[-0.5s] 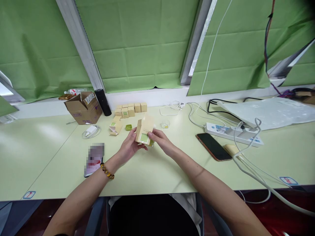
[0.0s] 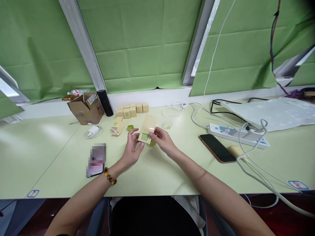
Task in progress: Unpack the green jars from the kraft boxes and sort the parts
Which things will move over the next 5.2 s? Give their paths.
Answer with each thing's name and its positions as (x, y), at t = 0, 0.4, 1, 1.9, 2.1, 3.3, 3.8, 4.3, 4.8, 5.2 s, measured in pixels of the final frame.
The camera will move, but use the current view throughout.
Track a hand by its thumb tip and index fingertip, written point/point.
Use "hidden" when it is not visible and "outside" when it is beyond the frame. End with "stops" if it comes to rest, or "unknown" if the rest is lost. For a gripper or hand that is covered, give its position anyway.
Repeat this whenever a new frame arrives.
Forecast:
kraft box with green label: (147, 131) (145, 132) (146, 133) (146, 133) (147, 133) (147, 137) (102, 117) (107, 122) (110, 126) (110, 126)
left hand: (144, 142)/(139, 130) (144, 142)/(137, 133) (144, 149)/(137, 134) (146, 144)/(139, 131) (142, 142)/(140, 132) (144, 140)/(143, 140) (103, 118)/(100, 120) unknown
right hand: (148, 133)/(148, 133) (145, 137)/(148, 135) (147, 133)/(149, 135) (146, 134)/(150, 133) (146, 134)/(149, 129) (147, 136)/(152, 133) (151, 131)/(153, 131) (151, 132)/(152, 131) (155, 130)/(155, 128) (160, 135)/(157, 133)

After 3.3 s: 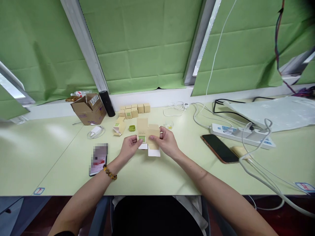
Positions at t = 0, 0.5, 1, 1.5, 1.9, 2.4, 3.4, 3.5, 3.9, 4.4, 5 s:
kraft box with green label: (148, 136) (104, 117) (109, 122) (112, 126) stops
green jar lid: (154, 142) (154, 142) (154, 142) (154, 142) (154, 142) (157, 140) (161, 132) (161, 133) (142, 124) stops
clear jar body: hidden (153, 143) (153, 143) (153, 143) (153, 143) (153, 143) (152, 143) (152, 143) (151, 142) (153, 138) (179, 122)
left hand: (145, 140)/(144, 140) (105, 118)/(102, 121) unknown
right hand: (148, 136)/(153, 133) (152, 130)/(154, 130) (152, 132)/(154, 131) (156, 129)/(156, 128) (162, 135)/(159, 133) (153, 144)/(151, 138) (156, 127)/(158, 130) (155, 127)/(157, 131) (156, 142)/(154, 140) (158, 139)/(158, 140) (185, 125)/(181, 125)

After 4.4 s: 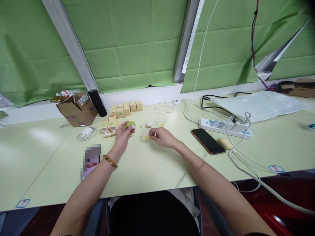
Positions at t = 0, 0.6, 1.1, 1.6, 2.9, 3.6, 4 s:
green jar lid: (130, 124) (131, 123) (131, 124) (134, 125) (139, 129) stops
clear jar body: (146, 136) (170, 119) (169, 121) hidden (170, 121) stops
white inner cup: (132, 128) (132, 127) (133, 127) (135, 128) (142, 130) stops
left hand: (132, 125)/(128, 123) (132, 124)/(128, 123) (132, 124)/(128, 123) (135, 125)/(131, 125) (142, 131)/(143, 126) (142, 134)/(143, 128) (141, 132)/(144, 128)
right hand: (151, 136)/(151, 138) (176, 122)/(173, 122) (175, 123)/(171, 122) (160, 122)/(157, 117) (144, 133)/(140, 127) (144, 135)/(141, 129) (143, 134)/(141, 129)

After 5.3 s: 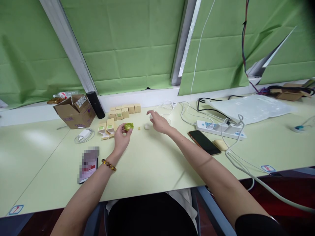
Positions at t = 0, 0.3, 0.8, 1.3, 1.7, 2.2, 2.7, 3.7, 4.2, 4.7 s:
green jar lid: (128, 126) (129, 126) (129, 126) (129, 126) (129, 126) (130, 127) (132, 127) (142, 133) stops
white inner cup: (151, 117) (151, 118) (151, 118) (150, 119) (150, 125) stops
left hand: (132, 128)/(127, 124) (132, 129)/(128, 124) (132, 129)/(128, 124) (132, 129)/(128, 124) (132, 129)/(128, 124) (133, 129)/(129, 124) (135, 130)/(131, 124) (139, 132)/(137, 133) (140, 134)/(138, 134) (140, 135)/(138, 126)
right hand: (153, 121)/(148, 116) (148, 125)/(147, 123) (145, 127)/(144, 124) (155, 122)/(148, 115) (154, 126)/(150, 124) (154, 128)/(149, 124) (154, 118)/(152, 114) (143, 137)/(141, 128) (140, 138)/(140, 129) (140, 136)/(141, 129)

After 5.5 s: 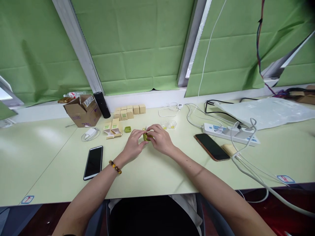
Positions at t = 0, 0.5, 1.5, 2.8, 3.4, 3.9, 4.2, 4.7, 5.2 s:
green jar lid: (146, 136) (138, 138) (137, 128) stops
left hand: (147, 142)/(148, 134) (139, 141)/(139, 136) (136, 133)/(138, 128) (125, 126)/(126, 122) (132, 114)/(134, 108) (142, 115)/(142, 106) (142, 114)/(143, 107) (144, 114)/(146, 107) (144, 111)/(146, 105)
right hand: (149, 135)/(146, 138) (146, 127)/(144, 128) (153, 145)/(152, 146) (148, 140)/(143, 133) (150, 148)/(144, 143) (149, 149)/(144, 143) (149, 149)/(143, 144) (147, 150)/(142, 143) (149, 148)/(143, 140)

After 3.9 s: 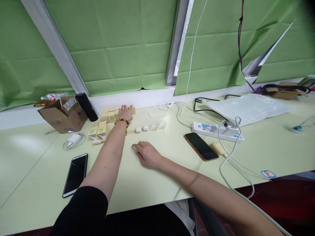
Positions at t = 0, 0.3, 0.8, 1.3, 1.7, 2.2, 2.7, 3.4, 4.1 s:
kraft box with green label: (133, 109) (133, 109) (132, 110) (134, 110) (134, 134) (132, 152) (132, 151) stops
left hand: (131, 117)/(132, 107) (132, 116)/(133, 108) (134, 115)/(135, 107) (133, 112)/(135, 106) (129, 136)/(133, 126) (125, 149)/(127, 137) (120, 152)/(125, 143) (133, 156)/(130, 146) (134, 155)/(131, 150)
right hand: (138, 153)/(133, 147) (138, 153)/(132, 148) (136, 155)/(130, 148) (138, 152)/(132, 144) (142, 144)/(146, 142) (145, 145)/(147, 147) (145, 145)/(144, 143) (139, 155)/(134, 144) (139, 153)/(135, 139)

